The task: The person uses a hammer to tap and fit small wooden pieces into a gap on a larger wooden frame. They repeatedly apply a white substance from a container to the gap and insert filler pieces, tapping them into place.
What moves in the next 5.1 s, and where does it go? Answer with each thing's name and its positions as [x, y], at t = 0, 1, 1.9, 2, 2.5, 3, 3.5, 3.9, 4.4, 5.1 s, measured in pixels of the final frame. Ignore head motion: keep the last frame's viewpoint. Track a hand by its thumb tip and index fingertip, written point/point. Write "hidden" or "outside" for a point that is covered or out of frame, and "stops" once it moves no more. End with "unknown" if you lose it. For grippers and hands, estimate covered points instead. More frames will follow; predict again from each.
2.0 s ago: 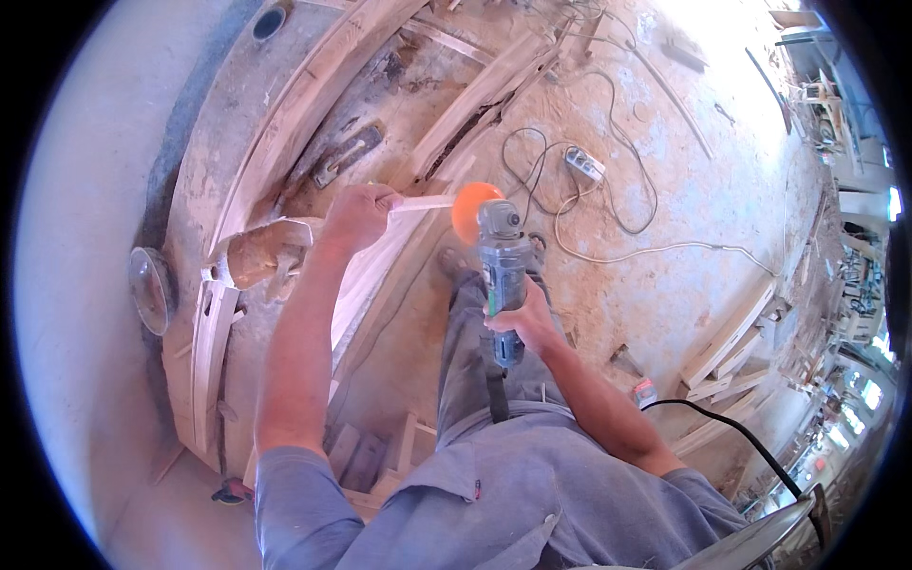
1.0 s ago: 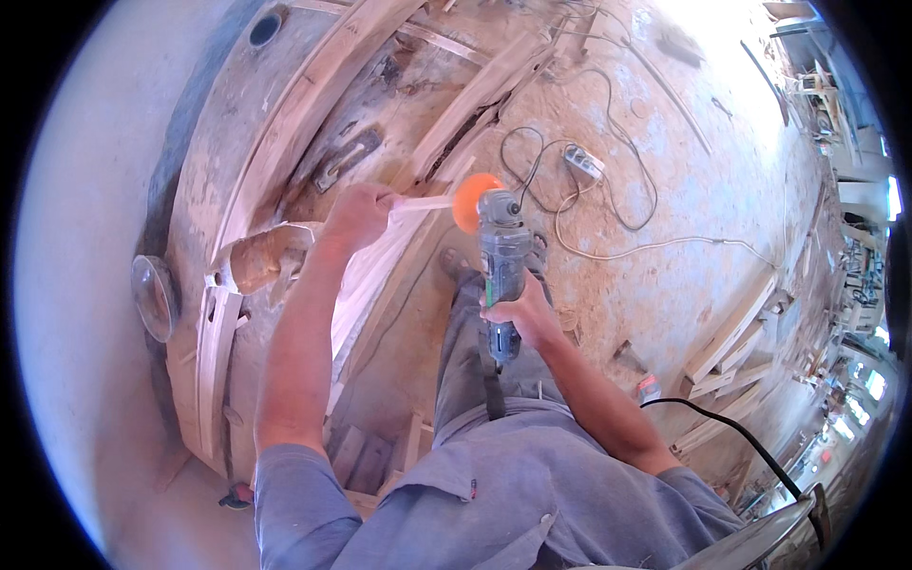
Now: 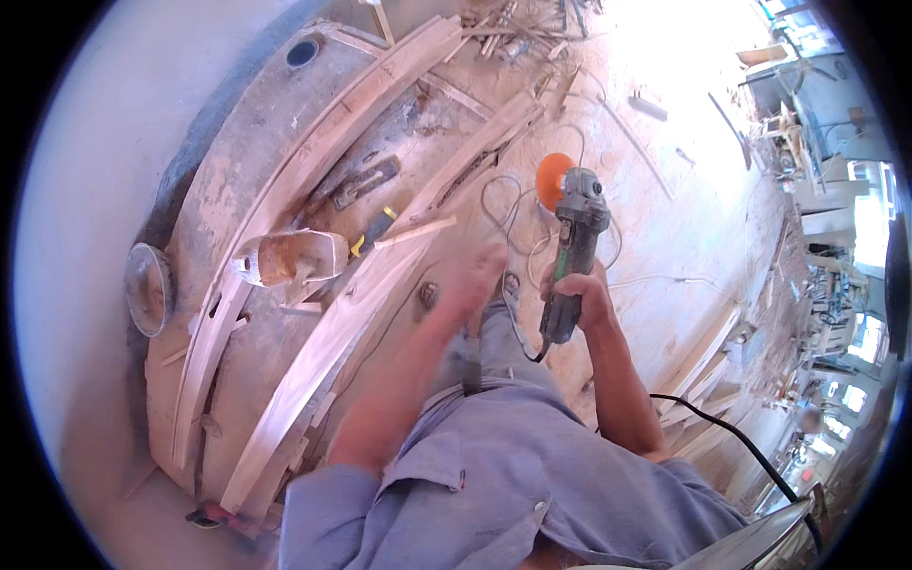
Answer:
angle grinder with orange disc: [573, 242] [569, 13] [324, 70] [327, 71] [336, 75] [327, 75] [320, 88] stops
long wooden filler strip: [415, 232] [412, 238] [405, 257] [397, 265] [393, 258] [356, 301] [242, 273] [258, 247] [260, 239] [331, 312]
glue brush: [299, 278] [299, 278] [299, 278] [299, 278] [299, 278] [299, 278] [303, 299] [303, 310] [321, 247] [404, 224]
left hand: [501, 252]/[501, 256] [450, 268]/[444, 246] [428, 254]/[415, 246] [418, 264]/[404, 256] [410, 262]/[396, 256] [373, 308]/[363, 303] [240, 266]/[229, 257] [263, 246]/[257, 237] [264, 245]/[254, 235] [329, 305]/[316, 293]
right hand: [566, 284]/[554, 261] [603, 76]/[605, 37] [365, 57]/[328, 71] [370, 60]/[332, 70] [374, 69]/[350, 63] [353, 77]/[339, 65] [312, 296]/[290, 277] [305, 296]/[296, 278] [331, 227]/[333, 231] [440, 193]/[434, 203]

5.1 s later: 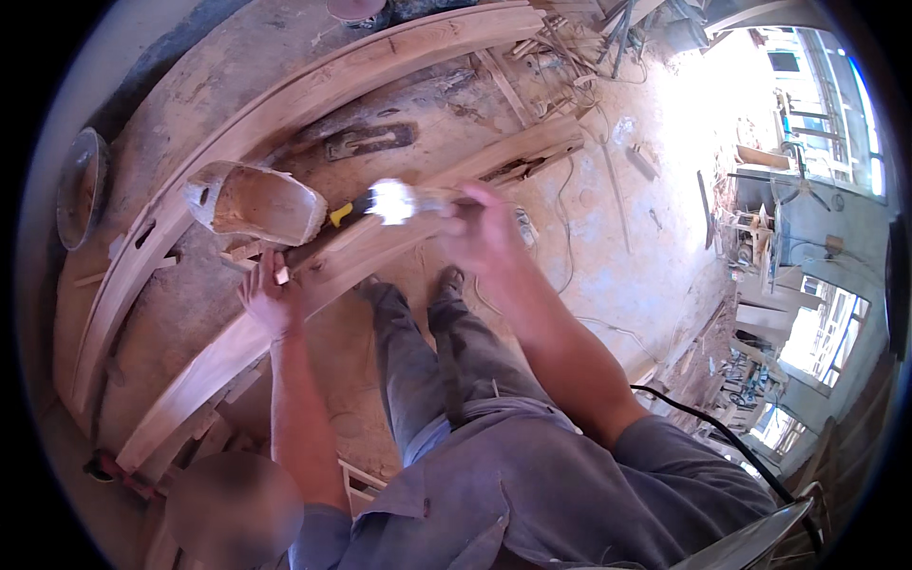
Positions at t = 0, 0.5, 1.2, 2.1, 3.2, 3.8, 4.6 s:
long wooden filler strip: [281, 272] [267, 271] [260, 272] [263, 273] [292, 268] [273, 276] [270, 276]
glue brush: [416, 204] [530, 181] [500, 185] [528, 180] [310, 200] [426, 219] [497, 194]
left hand: [280, 264]/[270, 245] [265, 259]/[259, 251] [261, 258]/[254, 252] [261, 261]/[256, 255] [294, 260]/[267, 239] [278, 269]/[267, 258] [269, 267]/[260, 258]
right hand: [464, 182]/[456, 192] [567, 180]/[558, 185] [509, 181]/[509, 185] [525, 210]/[524, 195] [305, 187]/[306, 189] [477, 196]/[464, 206] [496, 184]/[499, 182]

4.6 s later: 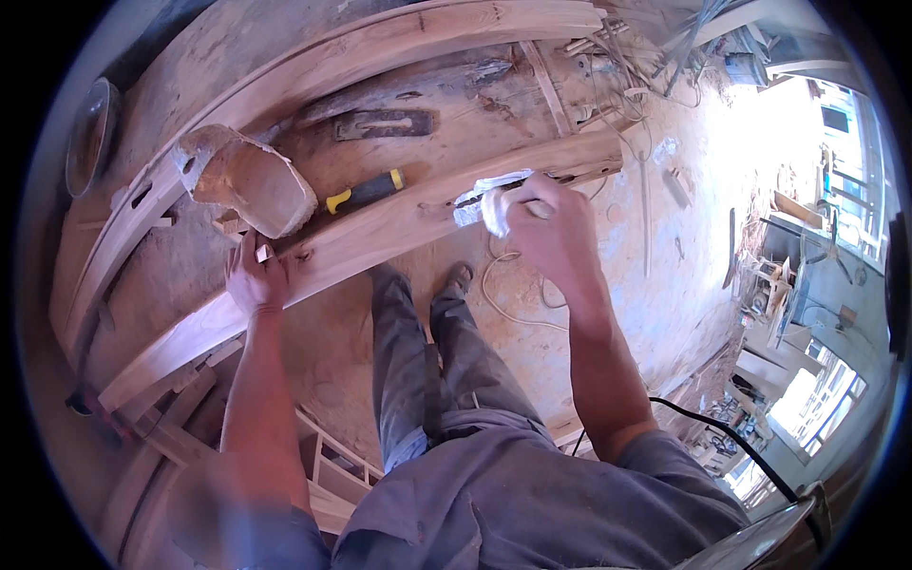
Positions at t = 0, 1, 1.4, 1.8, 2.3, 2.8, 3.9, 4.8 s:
long wooden filler strip: [262, 252] [254, 253] [252, 250] [250, 244] [261, 234] [281, 236] [241, 190] [253, 218]
glue brush: [513, 209] [527, 217] [541, 192] [548, 185] [652, 174] [314, 196] [235, 214] [235, 214]
left hand: [262, 243]/[255, 231] [256, 242]/[250, 233] [254, 238]/[248, 230] [253, 230]/[246, 222] [262, 231]/[255, 218] [279, 240]/[275, 225] [238, 201]/[243, 173] [250, 226]/[260, 204]
right hand: [513, 202]/[516, 199] [533, 255]/[529, 244] [548, 225]/[544, 212] [554, 218]/[555, 203] [643, 189]/[655, 181] [322, 234]/[321, 213] [359, 318]/[347, 303] [355, 342]/[344, 329]

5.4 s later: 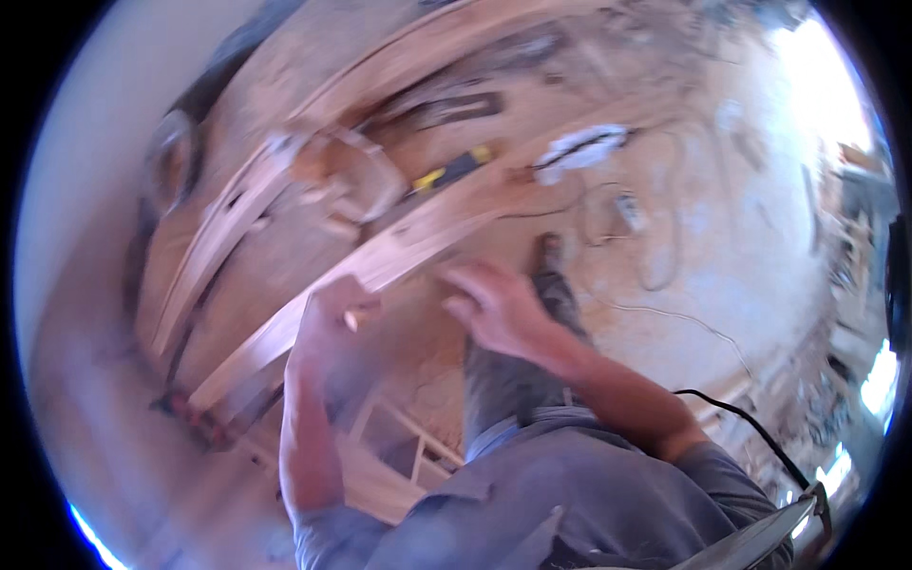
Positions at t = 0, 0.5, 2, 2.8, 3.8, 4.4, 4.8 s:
long wooden filler strip: [356, 316] [427, 223] [429, 221] [432, 220] [436, 219] [438, 219] [455, 208]
short wooden stick: hidden [622, 182] [560, 157] [623, 151] [610, 134] [574, 163] [625, 128]
left hand: [371, 306]/[373, 301] [431, 199]/[429, 190] [425, 194]/[419, 190] [424, 196]/[418, 189] [428, 195]/[422, 191] [434, 204]/[426, 198] [440, 194]/[433, 193]
right hand: [458, 296]/[451, 276] [636, 198]/[637, 195] [592, 171]/[588, 165] [632, 168]/[633, 163] [614, 147]/[609, 123] [590, 175]/[570, 154] [637, 150]/[624, 128]

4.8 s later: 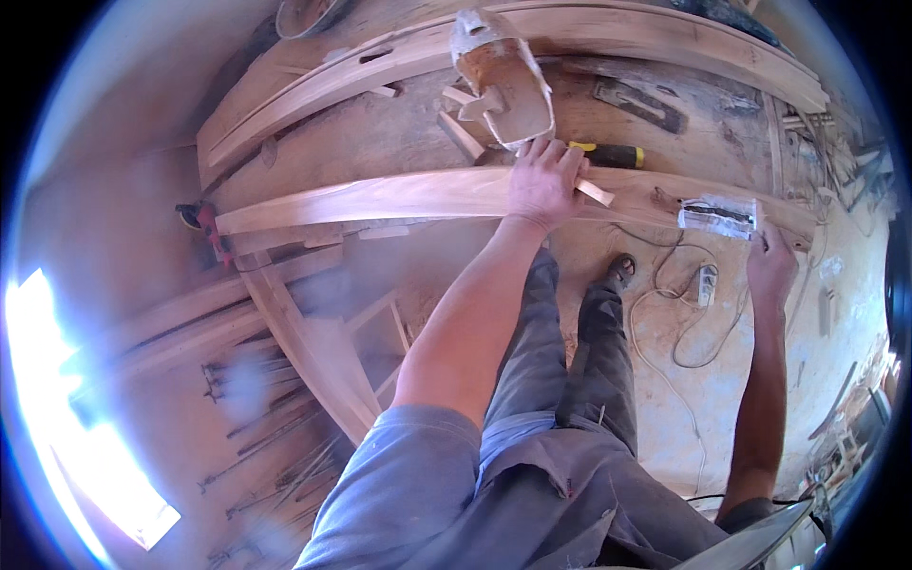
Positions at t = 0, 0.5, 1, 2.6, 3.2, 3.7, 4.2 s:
long wooden filler strip: [589, 190] [579, 186] [579, 189] [741, 220] [731, 221] [733, 219] [731, 212]
short wooden stick: [760, 222] [676, 223] [724, 212] [721, 152] stops
right hand: [758, 248]/[760, 222] [689, 242]/[686, 219] [735, 240]/[729, 222] [780, 224]/[774, 221] [764, 221]/[760, 220] [764, 211]/[763, 192] [669, 215]/[664, 201]

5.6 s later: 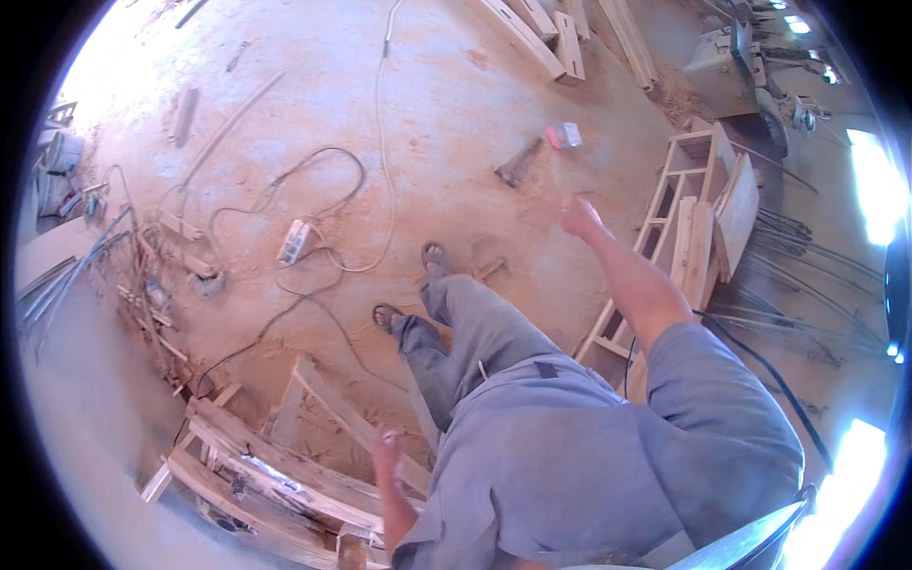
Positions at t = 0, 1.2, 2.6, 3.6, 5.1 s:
hammer with wooden handle: [270, 504] [270, 504] [270, 504] [274, 488] [220, 435]
left hand: [391, 437]/[380, 427] [521, 305]/[503, 308] [507, 358]/[507, 357] [325, 492]/[323, 499] [250, 442]/[244, 451]
right hand: [560, 211]/[559, 211] [395, 36]/[379, 39] unknown

